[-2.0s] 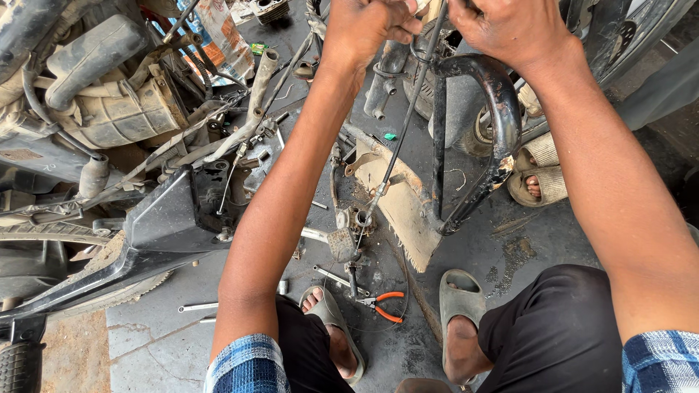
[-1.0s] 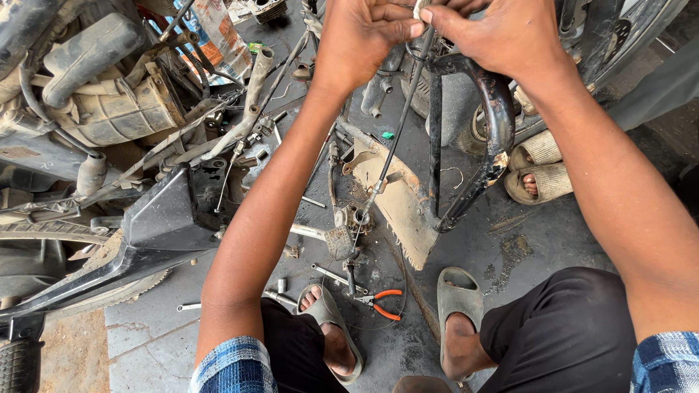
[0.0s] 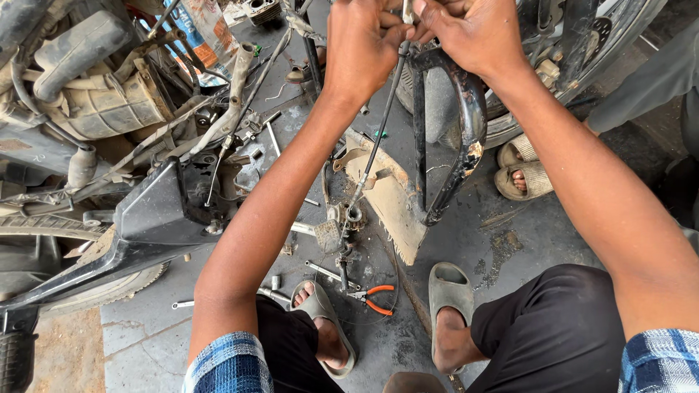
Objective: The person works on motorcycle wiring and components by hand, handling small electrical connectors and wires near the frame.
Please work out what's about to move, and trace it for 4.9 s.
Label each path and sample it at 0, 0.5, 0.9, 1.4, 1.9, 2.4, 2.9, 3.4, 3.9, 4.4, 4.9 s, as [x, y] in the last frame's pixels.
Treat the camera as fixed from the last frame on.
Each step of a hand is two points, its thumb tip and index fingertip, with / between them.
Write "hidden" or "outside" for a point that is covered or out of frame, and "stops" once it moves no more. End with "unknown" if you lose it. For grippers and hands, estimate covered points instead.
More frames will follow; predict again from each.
white plastic cable connector: [407, 11] [412, 15] [416, 14] [421, 13] [425, 12] [427, 9] stops
black control cable with metal end: [386, 115] [377, 132] [372, 139] [371, 146] [368, 152] hidden hidden hidden hidden hidden hidden
left hand: [404, 23]/[406, 3] [405, 23]/[401, 28] [405, 25]/[398, 16] [412, 21]/outside [416, 24]/[421, 14] [428, 27]/[427, 6] [426, 27]/outside [422, 31]/[420, 3] stops
right hand: [424, 8]/[417, 9] [423, 1]/[421, 10] [418, 16]/[419, 17] [430, 18]/[437, 16] [436, 10]/[442, 12] [439, 10]/[447, 17] [440, 5]/[450, 12] [426, 8]/outside [432, 3]/outside [434, 7]/[434, 5] [437, 5]/[438, 4]

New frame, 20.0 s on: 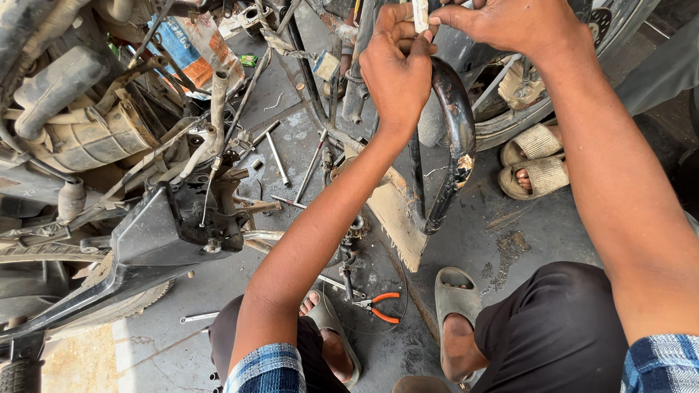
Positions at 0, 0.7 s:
right hand: [453, 23]/[470, 7] [437, 21]/[437, 14]

